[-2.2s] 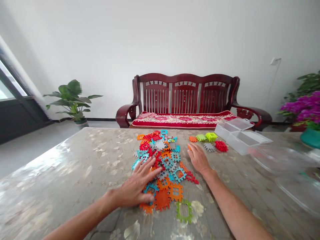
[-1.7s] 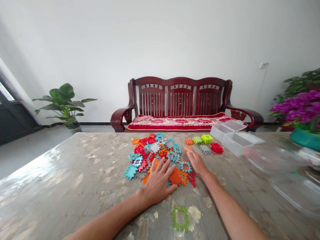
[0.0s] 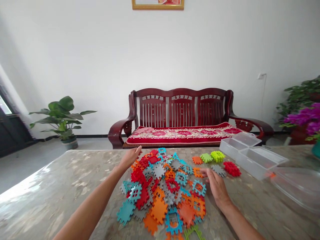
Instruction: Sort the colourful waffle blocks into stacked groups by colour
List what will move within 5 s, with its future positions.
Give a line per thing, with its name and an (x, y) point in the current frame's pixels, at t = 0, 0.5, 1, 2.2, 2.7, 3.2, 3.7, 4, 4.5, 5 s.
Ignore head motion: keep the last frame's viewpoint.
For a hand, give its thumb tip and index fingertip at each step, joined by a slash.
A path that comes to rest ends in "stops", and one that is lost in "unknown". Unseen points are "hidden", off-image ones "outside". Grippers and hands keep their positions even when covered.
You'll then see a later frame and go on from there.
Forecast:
left hand: (141, 147)/(142, 154) (165, 151)/(164, 153) (166, 154)/(167, 162) (133, 173)/(136, 170) (133, 173)/(136, 170) (135, 174)/(138, 170) (141, 176)/(142, 168) (147, 178)/(147, 168) unknown
right hand: (208, 169)/(201, 172) (208, 168)/(201, 173) (207, 168)/(200, 173) (209, 175)/(201, 169) (213, 180)/(204, 177) (211, 180)/(202, 174) (207, 180)/(198, 178) stops

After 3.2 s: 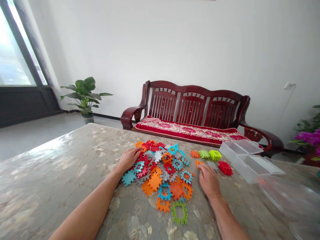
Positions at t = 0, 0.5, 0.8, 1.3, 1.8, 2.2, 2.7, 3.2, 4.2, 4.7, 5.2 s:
left hand: (140, 152)/(142, 150) (144, 154)/(146, 149) (149, 157)/(150, 151) unknown
right hand: (203, 172)/(196, 166) (200, 171)/(192, 168) (200, 172)/(193, 168) (200, 172)/(193, 169) (201, 172)/(193, 169) (202, 173)/(194, 170) (201, 172)/(193, 169) (201, 170)/(193, 167) (202, 167)/(197, 164) (168, 180)/(167, 172) (155, 193)/(153, 178)

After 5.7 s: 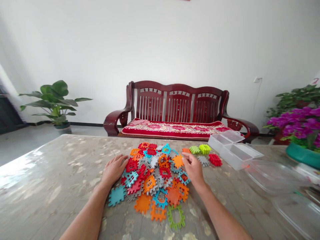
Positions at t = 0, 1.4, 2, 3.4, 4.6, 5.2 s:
solid orange waffle block: (178, 161) (192, 160) stops
orange window waffle block: (150, 183) (150, 183) (150, 183) (150, 183) (178, 166) (179, 166)
right hand: (182, 159)/(180, 155) (198, 159)/(196, 155) (192, 163)/(194, 158) (161, 181)/(158, 173) (181, 162)/(181, 158) (178, 170)/(177, 160)

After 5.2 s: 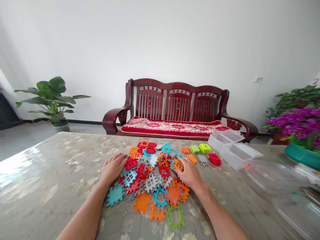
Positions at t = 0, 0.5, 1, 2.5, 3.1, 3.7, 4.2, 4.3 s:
orange window waffle block: (178, 165) (192, 157) (192, 159) hidden hidden hidden hidden hidden
orange arch waffle block: (163, 159) (163, 159) (163, 159) (173, 154) (191, 158) (191, 158) hidden hidden
right hand: (178, 169)/(177, 159) (191, 159)/(194, 153) (191, 161)/(194, 155) (177, 154)/(175, 154) (197, 156)/(195, 154) (191, 160)/(194, 154) (183, 162)/(179, 157) (183, 162)/(179, 157)

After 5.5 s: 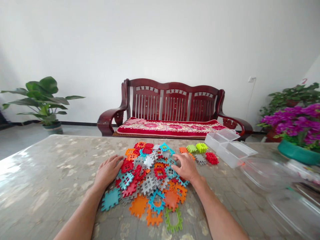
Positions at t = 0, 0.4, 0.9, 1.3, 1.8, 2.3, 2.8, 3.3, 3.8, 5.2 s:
orange cut-out waffle block: (162, 162) (167, 163) (167, 162) (168, 164) (178, 154) (184, 155) (188, 156) (188, 157) (183, 154) (188, 156)
right hand: (173, 166)/(172, 157) (175, 159)/(171, 156) (171, 164)/(170, 163) (170, 164)/(170, 163) (182, 151)/(180, 150) (187, 151)/(185, 152) (194, 151)/(189, 150) (194, 152)/(191, 150) (182, 156)/(184, 152) (190, 159)/(192, 153)

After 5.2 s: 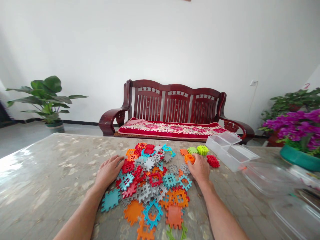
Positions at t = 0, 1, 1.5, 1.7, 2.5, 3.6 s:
right hand: (191, 161)/(193, 155) (176, 170)/(173, 162) (177, 170)/(171, 163) (177, 167)/(171, 161) (191, 157)/(192, 150) (186, 161)/(186, 158)

